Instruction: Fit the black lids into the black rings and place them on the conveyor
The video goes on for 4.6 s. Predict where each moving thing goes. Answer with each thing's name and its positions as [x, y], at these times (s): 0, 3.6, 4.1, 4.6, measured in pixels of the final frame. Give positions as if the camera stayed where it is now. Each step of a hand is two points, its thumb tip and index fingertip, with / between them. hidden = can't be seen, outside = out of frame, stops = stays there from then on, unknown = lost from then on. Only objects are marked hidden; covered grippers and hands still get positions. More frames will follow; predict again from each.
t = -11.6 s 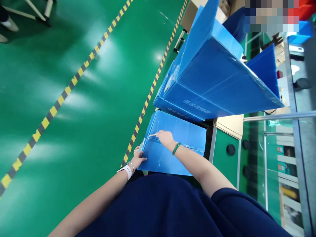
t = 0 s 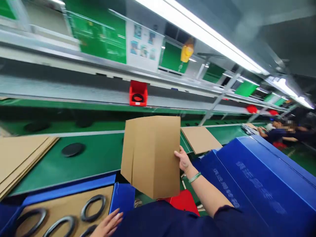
creased brown cardboard sheet: [152, 156] [200, 134] stops
right hand: [174, 153]/[176, 146] [202, 148]/[204, 150] [203, 149]/[205, 151] [178, 145]/[177, 146]

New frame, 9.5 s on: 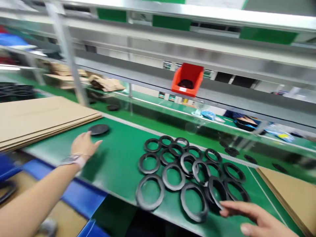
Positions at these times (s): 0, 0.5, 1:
round black lid: [99, 130] [150, 142] [177, 148]
right hand: [240, 225]/[224, 202] [243, 168]/[242, 164] [223, 149]/[214, 143]

